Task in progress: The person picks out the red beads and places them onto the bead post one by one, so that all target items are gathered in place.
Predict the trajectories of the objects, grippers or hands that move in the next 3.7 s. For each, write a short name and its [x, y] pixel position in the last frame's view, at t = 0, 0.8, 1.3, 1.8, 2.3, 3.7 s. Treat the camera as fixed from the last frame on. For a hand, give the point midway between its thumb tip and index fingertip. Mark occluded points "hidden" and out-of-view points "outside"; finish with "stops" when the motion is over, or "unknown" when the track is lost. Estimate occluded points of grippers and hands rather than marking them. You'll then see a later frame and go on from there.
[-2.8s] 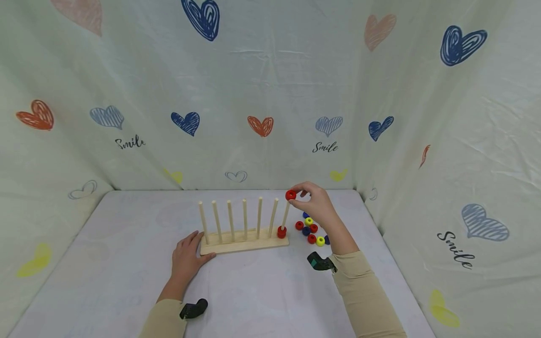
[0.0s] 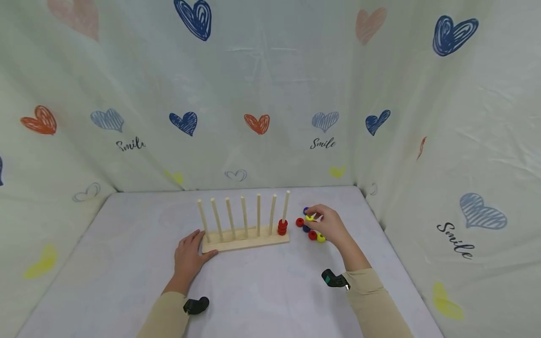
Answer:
right hand: [304, 220] [310, 230] stops

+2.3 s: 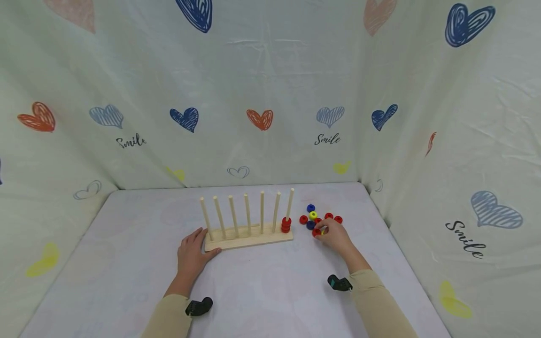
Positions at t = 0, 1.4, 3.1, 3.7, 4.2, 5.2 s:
red bead: [316, 232] [316, 228] [310, 206] [306, 198] [304, 193] [300, 186]
right hand: [314, 235] [313, 232] [306, 208] [302, 200] [300, 195] [296, 188]

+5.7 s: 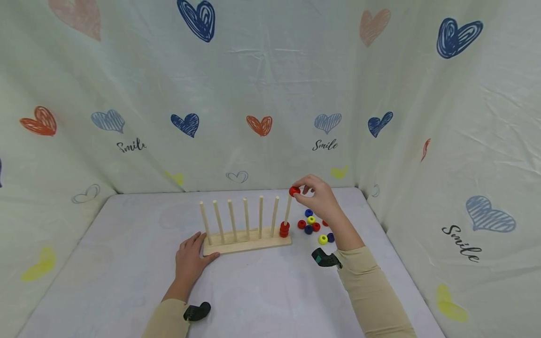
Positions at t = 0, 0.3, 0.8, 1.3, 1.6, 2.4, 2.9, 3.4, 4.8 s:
red bead: [294, 191] [293, 191] [292, 192] [291, 192] [291, 193] [291, 196] [290, 197] [286, 222] [286, 222]
right hand: [291, 192] [290, 192] [288, 193] [287, 193] [287, 194] [286, 197] [286, 197] [289, 198] [307, 213]

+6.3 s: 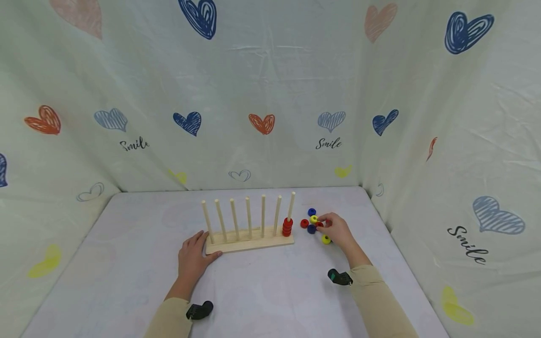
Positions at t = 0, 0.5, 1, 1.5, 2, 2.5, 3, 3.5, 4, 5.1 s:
red bead: [320, 225] [319, 226] [319, 225] [320, 226] [320, 225] [320, 224] [320, 224] [320, 222] [316, 219] [311, 207]
right hand: [316, 226] [316, 228] [317, 228] [317, 229] [317, 229] [317, 228] [317, 228] [316, 225] [312, 222] [307, 207]

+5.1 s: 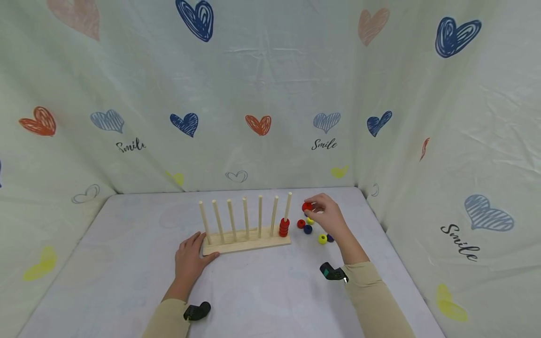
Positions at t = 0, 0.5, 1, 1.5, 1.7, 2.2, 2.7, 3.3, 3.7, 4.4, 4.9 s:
red bead: [307, 207] [304, 201] [302, 196] [301, 193] [299, 192] [296, 190] [294, 190] [292, 190] stops
right hand: [303, 208] [300, 201] [297, 196] [296, 194] [294, 192] [291, 191] [289, 191] [287, 190] stops

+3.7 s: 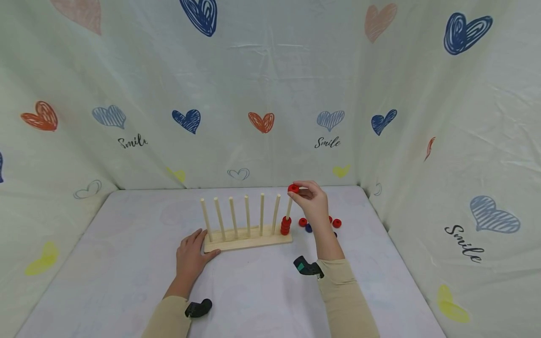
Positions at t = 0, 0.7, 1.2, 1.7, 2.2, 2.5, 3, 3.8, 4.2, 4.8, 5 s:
red bead: [293, 189] [292, 191] [293, 193] [289, 212] stops
right hand: [288, 189] [288, 191] [288, 192] [289, 194] [296, 200] [300, 205] [303, 214] [300, 223] stops

